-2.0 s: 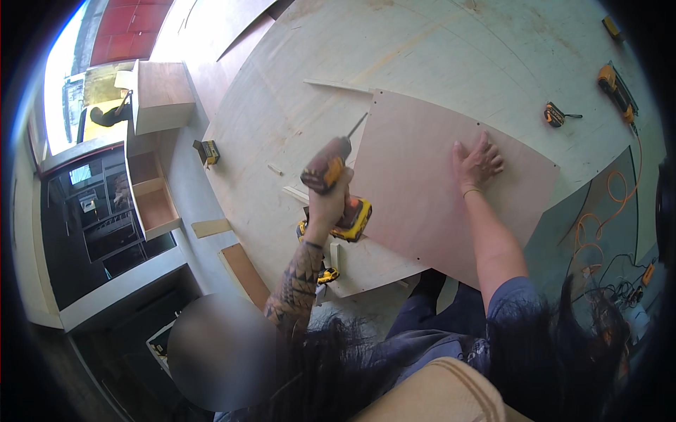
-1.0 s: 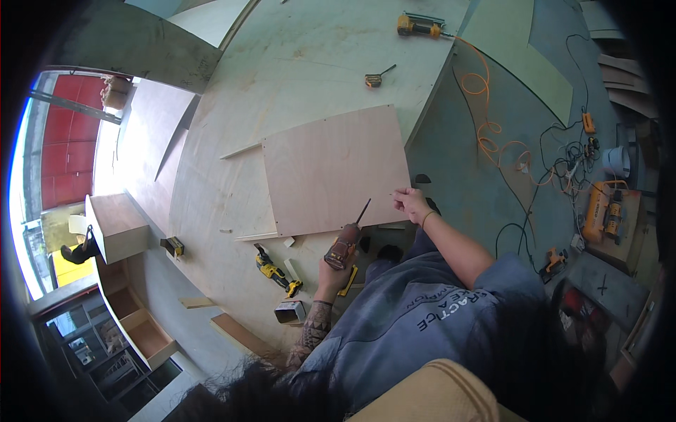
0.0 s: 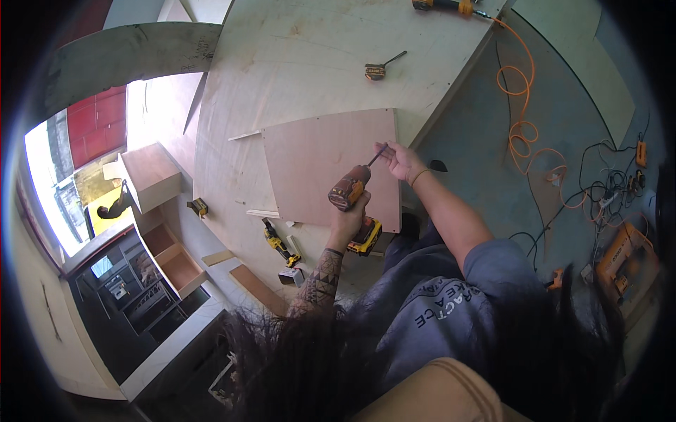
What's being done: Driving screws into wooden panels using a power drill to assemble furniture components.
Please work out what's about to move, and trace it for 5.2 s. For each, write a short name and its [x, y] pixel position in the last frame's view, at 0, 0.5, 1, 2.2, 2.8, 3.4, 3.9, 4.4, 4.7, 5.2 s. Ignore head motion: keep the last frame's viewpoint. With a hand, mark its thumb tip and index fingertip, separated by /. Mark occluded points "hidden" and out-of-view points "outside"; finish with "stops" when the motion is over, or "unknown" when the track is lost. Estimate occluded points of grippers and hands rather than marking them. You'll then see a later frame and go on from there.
cordless drill with long bit: [354, 200] [362, 162] [363, 157] [363, 148] [354, 184] [298, 224] stops
small black screw: [384, 147] [390, 124] stops
left hand: [368, 195]/[366, 196] [378, 158]/[370, 164] [378, 154]/[371, 159] [375, 145]/[369, 149] [370, 178]/[366, 180] [310, 213]/[308, 204] [291, 268]/[289, 268] [306, 264]/[307, 265] [295, 276]/[297, 278] [338, 244]/[332, 236]
right hand: [389, 140]/[382, 142] [387, 126]/[384, 125] [387, 126]/[383, 125] [393, 159]/[395, 157] [398, 153]/[402, 154] [403, 196]/[408, 186] [374, 216]/[381, 211] [389, 218]/[396, 214] [370, 239]/[378, 235] [364, 230]/[363, 232]

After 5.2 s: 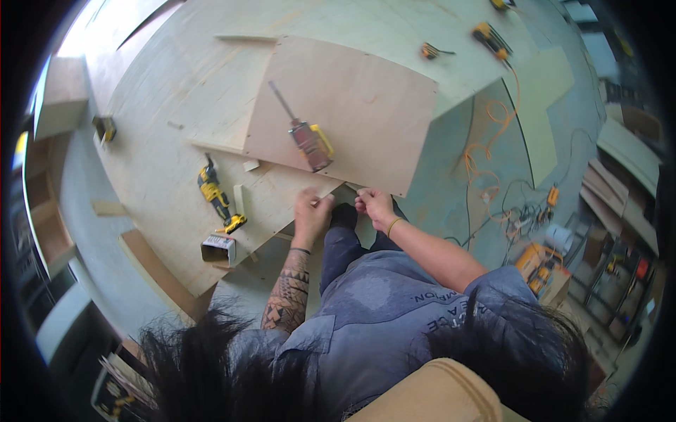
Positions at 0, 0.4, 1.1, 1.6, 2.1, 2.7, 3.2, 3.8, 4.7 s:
cordless drill with long bit: [313, 145] [316, 145] [403, 218] [408, 216] [416, 211] [424, 209] stops
left hand: [330, 199]/[320, 189] [322, 144]/[317, 147] [391, 227]/[379, 216] [396, 225]/[382, 212] [406, 220]/[391, 215] [412, 221]/[397, 217] [412, 223]/[400, 221] [413, 217]/[402, 214] [414, 222]/[404, 216]
right hand: [360, 190]/[356, 193] [415, 187]/[412, 181] [405, 177]/[401, 177] [399, 181]/[394, 181] [397, 180]/[392, 180] [396, 182]/[393, 184] [403, 151]/[406, 153] [399, 152]/[404, 157] [399, 156]/[397, 157]

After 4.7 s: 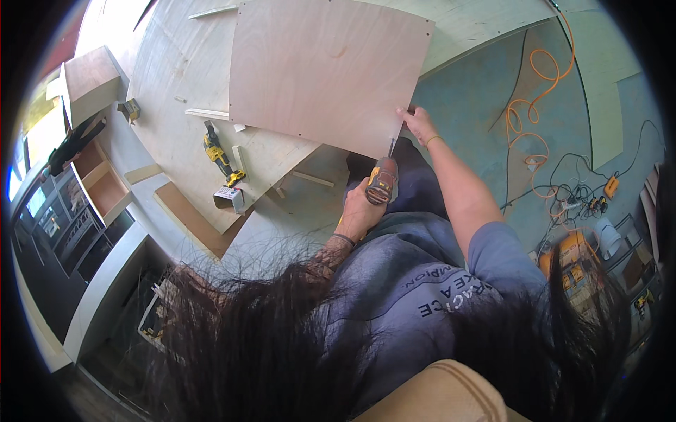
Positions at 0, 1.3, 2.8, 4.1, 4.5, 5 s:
cordless drill with long bit: [381, 185] [299, 217] [305, 156] [298, 162] stops
plywood panel with attached wooden strips: [326, 72] [322, 74] [286, 47] stops
left hand: [386, 194]/[378, 186] [310, 216]/[295, 202] [316, 158]/[311, 154] [312, 167]/[305, 160] [311, 169]/[303, 161] [312, 164]/[302, 159]
right hand: [397, 108]/[399, 109] [390, 143]/[391, 143] [349, 133]/[349, 128] [341, 107]/[332, 105] [336, 120]/[329, 116] [333, 118]/[325, 114]

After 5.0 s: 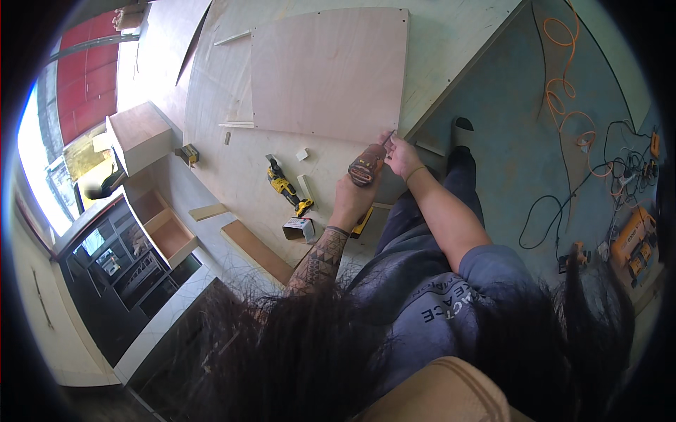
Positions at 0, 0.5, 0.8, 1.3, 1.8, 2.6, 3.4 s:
cordless drill with long bit: [364, 176] [365, 172] [364, 172] [368, 171] [370, 171] [342, 231] [289, 234]
left hand: [379, 175]/[369, 173] [378, 169]/[374, 161] [376, 170]/[373, 158] [379, 168]/[376, 157] [382, 171]/[377, 157] [354, 226]/[345, 222] [283, 227]/[283, 228]
right hand: [391, 134]/[383, 131] [376, 132]/[368, 147] [374, 135]/[364, 148] [377, 135]/[369, 148] [378, 134]/[371, 146] [401, 124]/[408, 129] [419, 111]/[413, 116]

